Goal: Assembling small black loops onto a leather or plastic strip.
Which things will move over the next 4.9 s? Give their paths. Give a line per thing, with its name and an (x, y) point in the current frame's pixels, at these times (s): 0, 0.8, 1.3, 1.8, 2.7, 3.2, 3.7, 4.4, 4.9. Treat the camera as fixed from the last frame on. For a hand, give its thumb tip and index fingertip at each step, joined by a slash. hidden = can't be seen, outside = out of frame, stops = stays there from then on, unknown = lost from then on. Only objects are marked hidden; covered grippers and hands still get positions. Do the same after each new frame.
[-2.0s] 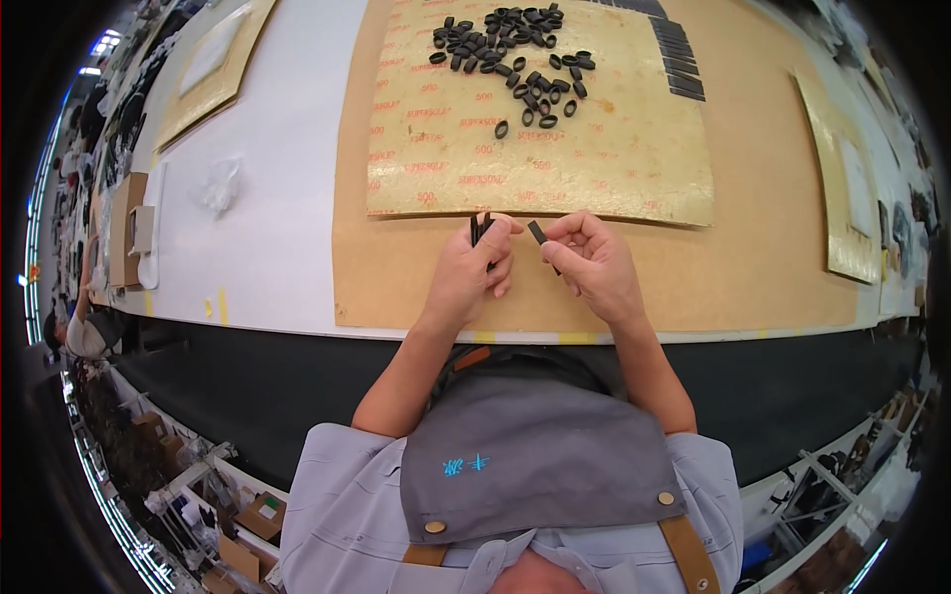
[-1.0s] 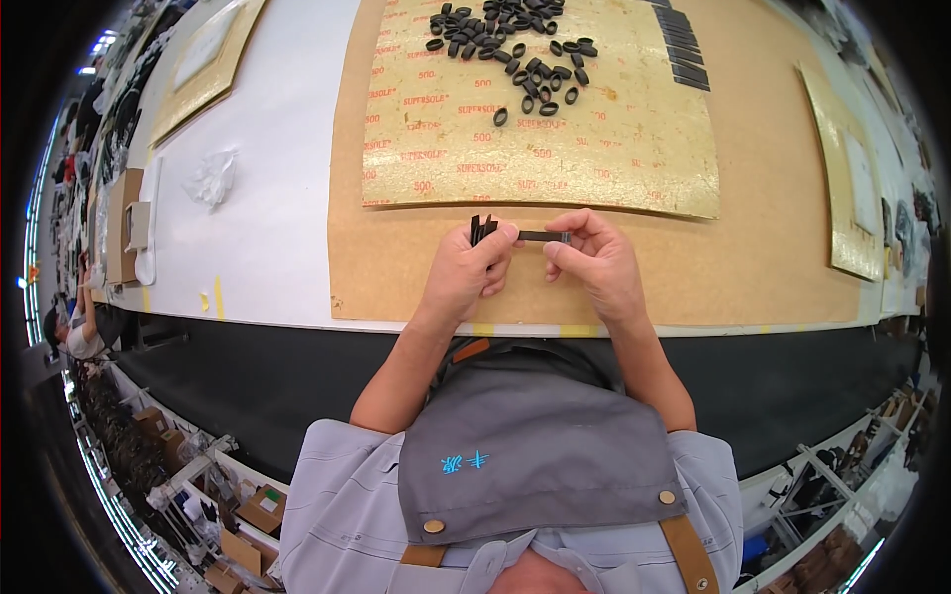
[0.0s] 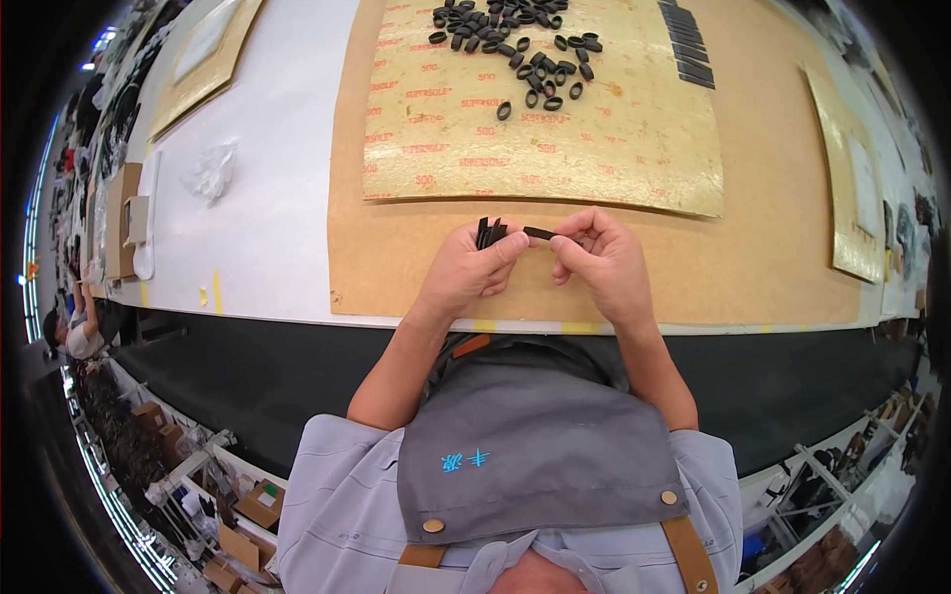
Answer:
bunch of black strips: (489, 233) (494, 241) (503, 243) (510, 237) (518, 238) (519, 238) (519, 241) (494, 247) (486, 244)
black strip loop: (541, 233) (536, 258) (533, 260) (541, 258) (534, 259) (533, 258) (534, 262) hidden hidden
left hand: (518, 235)/(529, 246) (533, 262)/(524, 260) (536, 257)/(530, 266) (538, 256)/(530, 261) (542, 256)/(534, 263) (539, 257)/(531, 265) (541, 260)/(533, 266) (520, 259)/(513, 266) (511, 261)/(503, 259)
right hand: (557, 240)/(557, 233) (546, 264)/(544, 258) (553, 259)/(552, 256) (571, 264)/(564, 250) (559, 256)/(560, 251) (555, 255)/(560, 251) (555, 259)/(560, 255) (541, 267)/(547, 280) (523, 271)/(538, 280)

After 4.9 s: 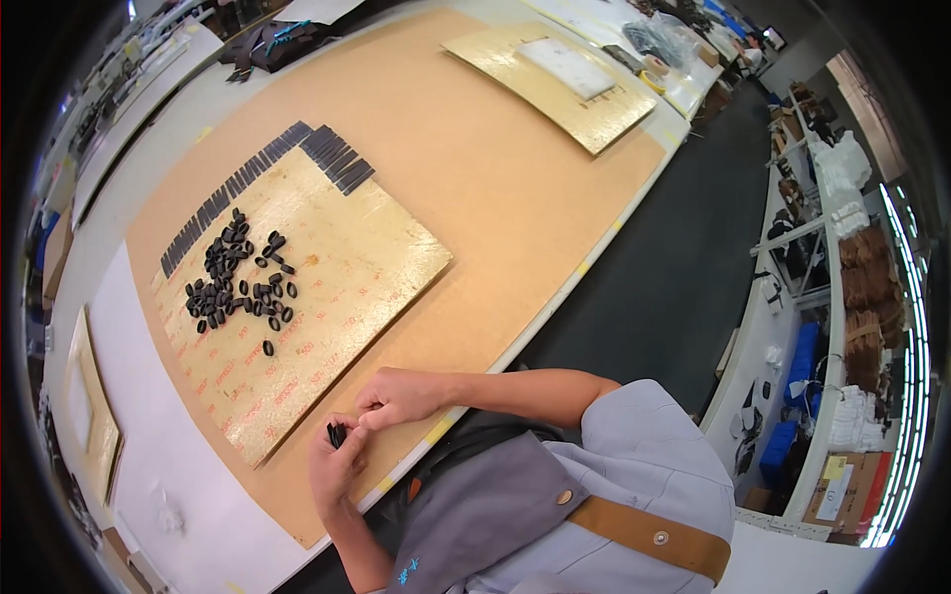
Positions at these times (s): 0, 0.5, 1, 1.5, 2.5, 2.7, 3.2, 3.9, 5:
bunch of black strips: (337, 434) (317, 427) (321, 422) (335, 411) (334, 421) (335, 418) (346, 411) (346, 410) (359, 395)
black strip loop: hidden hidden (334, 385) (349, 383) (362, 409) (370, 400) (372, 404) (371, 405) hidden
left hand: (361, 429)/(357, 432) (306, 406)/(314, 395) (316, 405)/(323, 394) (342, 394)/(351, 393) (358, 413)/(362, 418) (359, 411)/(363, 421) (366, 405)/(369, 416) (366, 411)/(368, 422) (376, 401)/(374, 401)
right hand: (367, 432)/(387, 425) (340, 412)/(338, 396) (345, 379)/(346, 379) (353, 378)/(354, 378) (365, 402)/(365, 399) (378, 393)/(368, 388) (374, 398)/(373, 396) (374, 399)/(374, 393) (385, 391)/(401, 393)

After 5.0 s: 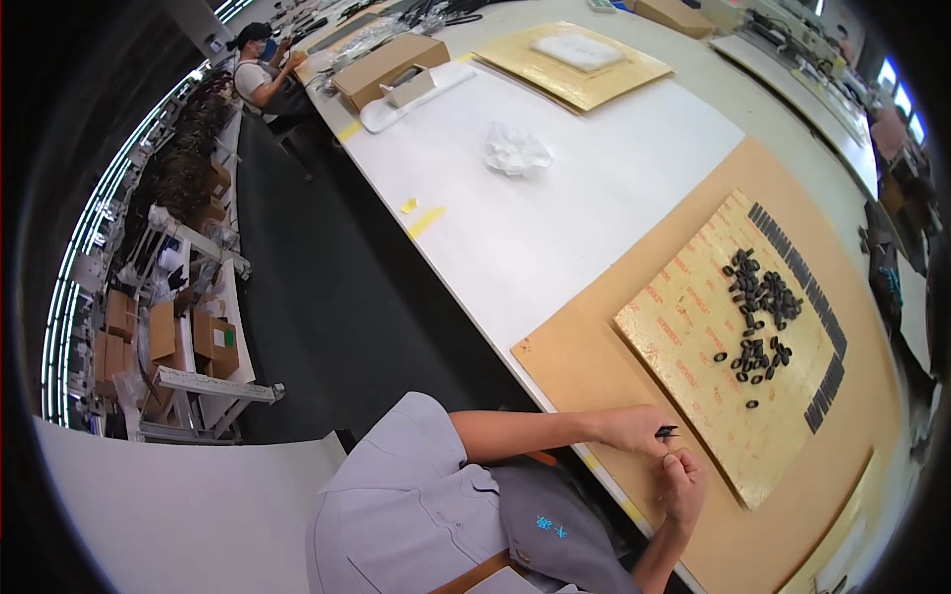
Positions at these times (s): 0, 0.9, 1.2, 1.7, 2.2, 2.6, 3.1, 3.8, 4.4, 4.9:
bunch of black strips: (666, 432) (659, 403) (658, 408) (657, 408) (649, 412) (658, 411) (654, 419) (657, 421) stops
black strip loop: hidden hidden hidden (676, 427) (669, 428) (671, 439) (661, 448) stops
left hand: (662, 450)/(657, 444) (683, 396)/(689, 407) (677, 412)/(688, 417) (675, 413)/(672, 425) (669, 426)/(661, 431) (673, 430)/(662, 434) (665, 445)/(653, 445) (659, 445)/(651, 444) stops
right hand: (667, 457)/(662, 470) (700, 429)/(700, 428) (669, 418)/(667, 416) (683, 430)/(683, 428) (677, 434)/(675, 432) (678, 443)/(677, 441) (669, 450)/(667, 448) (675, 461)/(672, 454) (668, 454)/(669, 453) (666, 456)/(669, 455)

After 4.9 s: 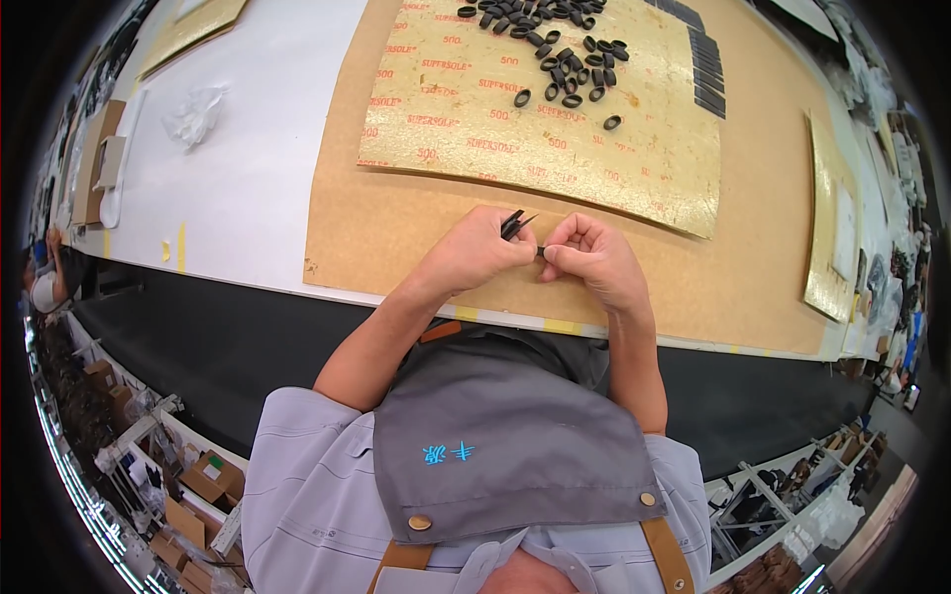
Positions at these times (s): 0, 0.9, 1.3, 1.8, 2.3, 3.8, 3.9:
bunch of black strips: (513, 226) (540, 207) (511, 193) (493, 199) (507, 226) (497, 228) (494, 229)
black strip loop: (541, 251) (589, 181) (609, 153) (597, 111) stops
left hand: (529, 251)/(522, 257) (548, 241)/(539, 240) (543, 203)/(550, 217) (514, 184)/(534, 199) (539, 229)/(540, 243) (533, 228)/(533, 225) (529, 230)/(527, 227)
right hand: (549, 250)/(553, 247) (557, 237)/(563, 259) (605, 162)/(605, 169) (526, 218)/(533, 212) (542, 196)/(544, 198) (549, 226)/(548, 224) (546, 230)/(545, 228)

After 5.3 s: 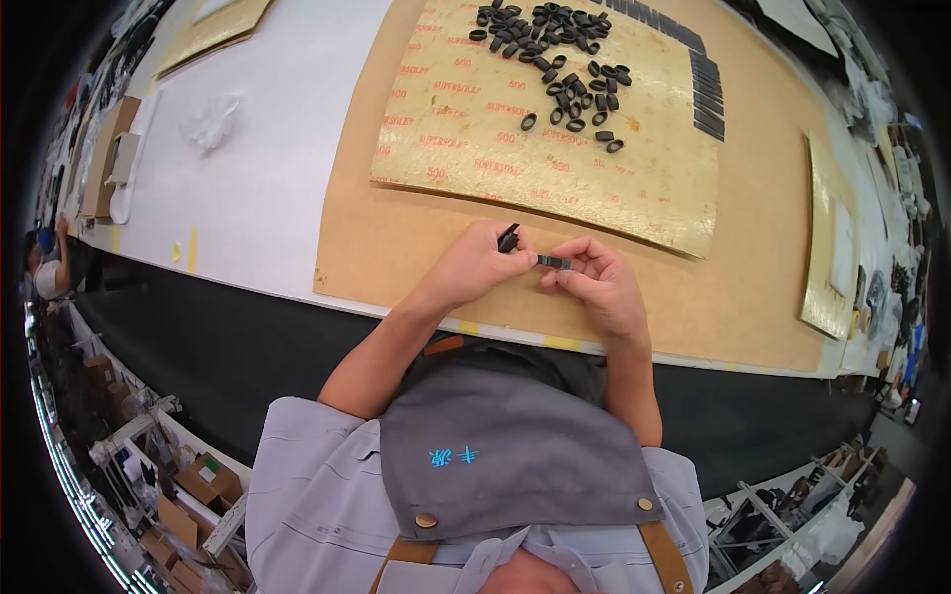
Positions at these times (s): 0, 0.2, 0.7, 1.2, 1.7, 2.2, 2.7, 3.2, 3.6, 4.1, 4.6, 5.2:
bunch of black strips: (508, 239) (508, 240) (515, 239) (515, 240) (516, 239) (514, 243) (505, 245) (489, 227) (488, 226) (490, 225) (498, 238) (503, 237)
black strip loop: hidden hidden hidden hidden hidden hidden hidden hidden hidden (537, 226) (540, 245) (537, 259)
left hand: (534, 257)/(519, 267) (535, 258)/(523, 266) (532, 260)/(523, 268) (533, 260)/(521, 269) (532, 261)/(520, 269) (532, 265)/(524, 271) (536, 268)/(536, 258) (517, 228)/(529, 241) (510, 204)/(535, 203) (517, 221)/(527, 229) (532, 242)/(528, 249) (533, 255)/(521, 262)
right hand: (561, 268)/(556, 259) (569, 268)/(561, 258) (556, 263)/(556, 261) (553, 262)/(556, 259) (552, 262)/(555, 259) (544, 265)/(544, 277) (559, 255)/(544, 278) (555, 218)/(558, 230) (513, 244)/(516, 246) (549, 232)/(550, 231) (548, 247)/(543, 244) (547, 261)/(543, 254)

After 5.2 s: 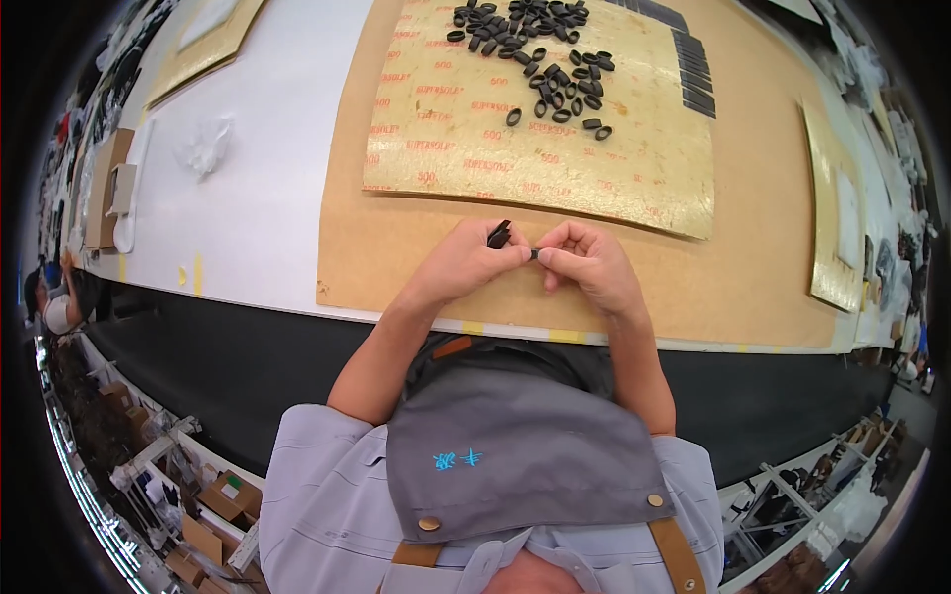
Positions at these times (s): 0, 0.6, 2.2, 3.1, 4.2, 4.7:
bunch of black strips: (499, 235) (507, 233) (510, 234) (505, 233) (478, 229) (472, 220)
black strip loop: (535, 254) (541, 254) (537, 255) (537, 255) hidden (514, 115)
left hand: (530, 250)/(519, 258) (529, 250)/(520, 260) (528, 255)/(518, 264) (527, 252)/(518, 264) (511, 233)/(521, 241) (489, 193)/(510, 184)
right hand: (545, 255)/(541, 249) (559, 256)/(552, 251) (545, 253)/(549, 253) (551, 252)/(545, 273) (531, 239)/(536, 259) (493, 231)/(499, 231)

